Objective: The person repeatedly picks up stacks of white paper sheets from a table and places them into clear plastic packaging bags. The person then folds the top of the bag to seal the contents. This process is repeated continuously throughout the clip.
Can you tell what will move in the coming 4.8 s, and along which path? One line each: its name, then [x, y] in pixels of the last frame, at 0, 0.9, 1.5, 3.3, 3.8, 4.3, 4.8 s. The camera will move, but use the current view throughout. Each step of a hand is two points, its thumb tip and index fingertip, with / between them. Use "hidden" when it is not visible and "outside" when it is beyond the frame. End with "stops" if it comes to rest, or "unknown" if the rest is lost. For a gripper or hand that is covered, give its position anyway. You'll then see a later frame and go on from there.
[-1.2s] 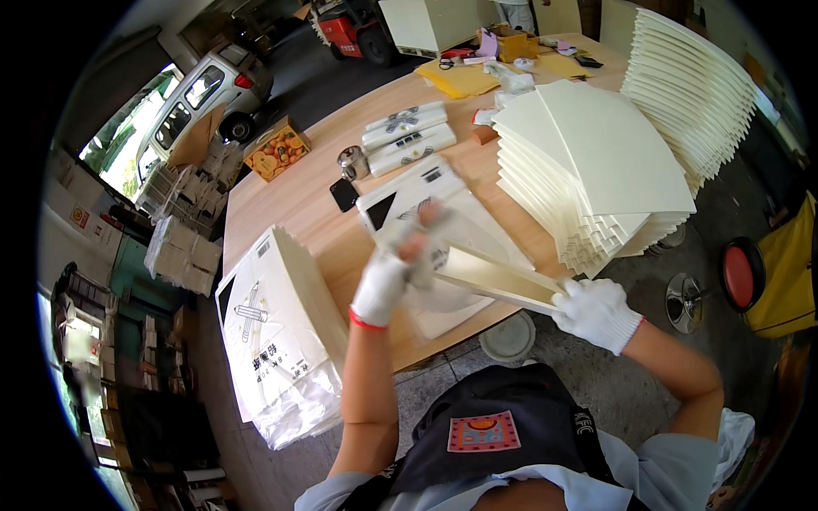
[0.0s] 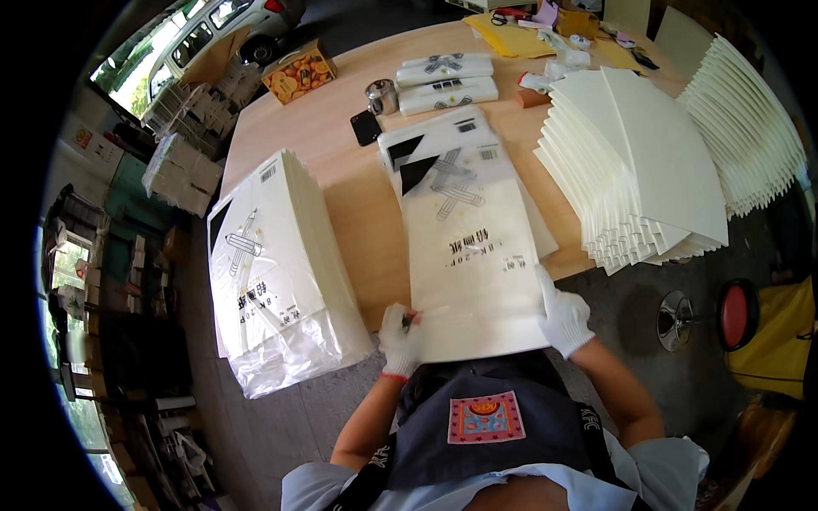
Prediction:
stack of white paper sheets: [473, 266] [469, 248] [249, 264] [262, 252] stops
clear printed plastic bag: [469, 245] [471, 262] [253, 283] [264, 272] stops
stack of white paper sheets: [665, 153] [665, 153] [665, 153] [665, 153] [667, 154] [572, 211] [546, 217]
clear printed plastic bag: hidden [458, 153] [458, 153] [487, 208] [503, 216] [458, 231] [474, 239]
left hand: [421, 321]/[413, 320] [422, 335]/[423, 340] [228, 357]/[234, 358] [512, 210]/[517, 199] [591, 206]/[594, 200] [526, 208]/[529, 208] [473, 173]/[480, 150]
right hand: [543, 303]/[543, 268] [540, 307]/[539, 301] [325, 302]/[356, 309] [498, 260]/[501, 250] [648, 207]/[656, 204] [644, 270]/[640, 243] [600, 301]/[611, 295]

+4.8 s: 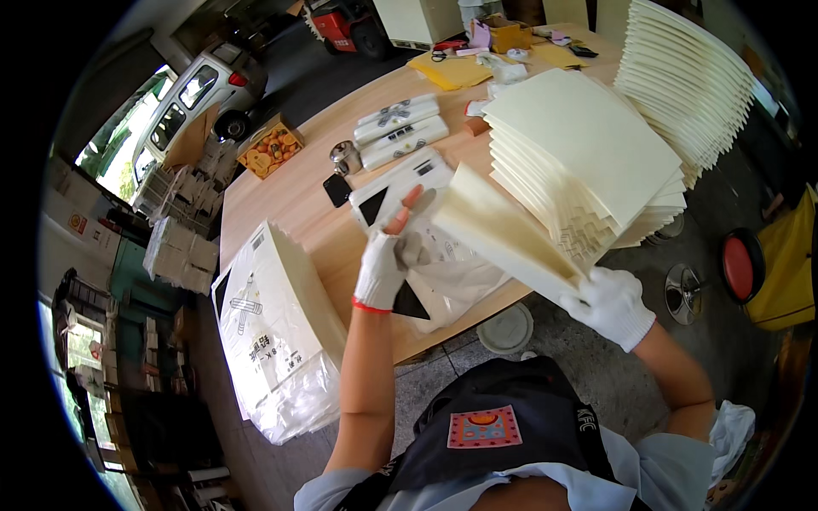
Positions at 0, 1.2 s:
stack of white paper sheets: [509, 234] [458, 296]
left hand: [413, 215]/[421, 191] [435, 364]/[427, 364]
right hand: [568, 296]/[580, 288] [526, 317]/[513, 288]

